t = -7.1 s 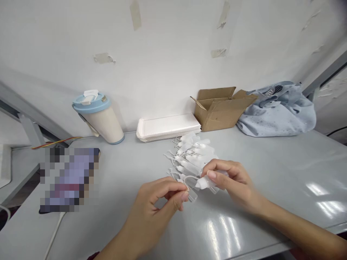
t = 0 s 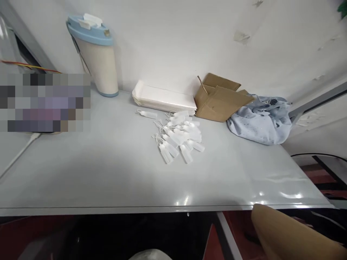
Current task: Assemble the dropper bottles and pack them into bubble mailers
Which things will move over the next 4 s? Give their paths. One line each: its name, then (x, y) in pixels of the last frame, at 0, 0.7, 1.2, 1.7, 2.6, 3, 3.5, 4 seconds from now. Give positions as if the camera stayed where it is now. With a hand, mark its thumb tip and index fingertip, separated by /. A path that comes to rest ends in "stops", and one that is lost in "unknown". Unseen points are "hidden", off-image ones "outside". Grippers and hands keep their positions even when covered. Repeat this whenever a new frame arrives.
translucent dropper bottle with tethered cap: hidden hidden (177, 138) (182, 136) (184, 139) (183, 139) (183, 144) (181, 145)

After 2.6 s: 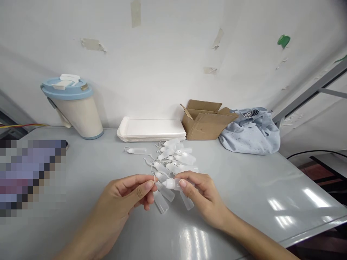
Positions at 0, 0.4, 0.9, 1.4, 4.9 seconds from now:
left hand: (153, 180)/(156, 185) (156, 182)/(159, 190) (157, 188)/(159, 199) (157, 191)/(159, 200) (143, 158)/(138, 175)
right hand: (179, 180)/(172, 189) (178, 180)/(172, 190) (176, 185)/(172, 194) (174, 190)/(168, 193) (184, 146)/(183, 141)

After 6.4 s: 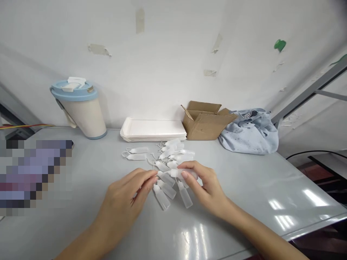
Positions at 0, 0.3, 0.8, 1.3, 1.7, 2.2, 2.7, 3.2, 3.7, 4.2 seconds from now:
translucent dropper bottle with tethered cap: (183, 173) (182, 178) (180, 181) (180, 184) (178, 191) (178, 195) (181, 188) (162, 171) hidden hidden
left hand: (153, 179)/(157, 180) (158, 183)/(155, 198) (158, 186)/(160, 199) (160, 188)/(161, 203) (159, 194)/(159, 211) (162, 198)/(160, 215) (162, 193)/(166, 200) (146, 172)/(143, 184) unknown
right hand: (183, 172)/(177, 171) (183, 170)/(179, 181) (182, 172)/(179, 184) (180, 175)/(179, 187) (176, 183)/(173, 192) (175, 187)/(173, 195) (180, 180)/(178, 189) (170, 192)/(174, 164) (163, 206)/(154, 199) (158, 214)/(159, 206)

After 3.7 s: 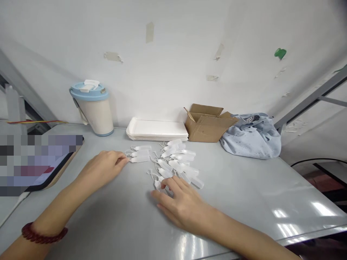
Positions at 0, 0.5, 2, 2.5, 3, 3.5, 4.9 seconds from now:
translucent dropper bottle with tethered cap: (161, 189) (162, 193) (182, 174) (181, 175) (179, 179) (178, 181) (176, 179)
right hand: (163, 200)/(154, 193) (158, 207)/(159, 200) (174, 173)/(179, 173) (175, 174)/(176, 175) (171, 179)/(173, 179) (170, 182)/(172, 182) (171, 178)/(171, 181)

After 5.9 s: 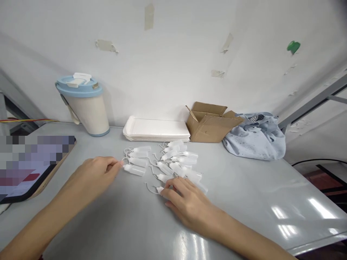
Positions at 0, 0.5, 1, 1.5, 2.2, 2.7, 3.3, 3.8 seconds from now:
translucent dropper bottle with tethered cap: (134, 170) (134, 177) (136, 168) (133, 169) (125, 171) stops
translucent dropper bottle with tethered cap: (166, 193) (166, 193) (166, 193) (171, 189) (173, 189) (173, 189) (173, 189) (173, 192)
left hand: (122, 162)/(116, 177) (137, 173)/(133, 174) (140, 172)/(140, 176) unknown
right hand: (170, 198)/(163, 195) (167, 201)/(162, 195) (167, 202)/(162, 196) (173, 195)/(166, 187) (175, 187)/(166, 188) (174, 188)/(167, 191) (174, 187)/(167, 193) (172, 189)/(167, 194)

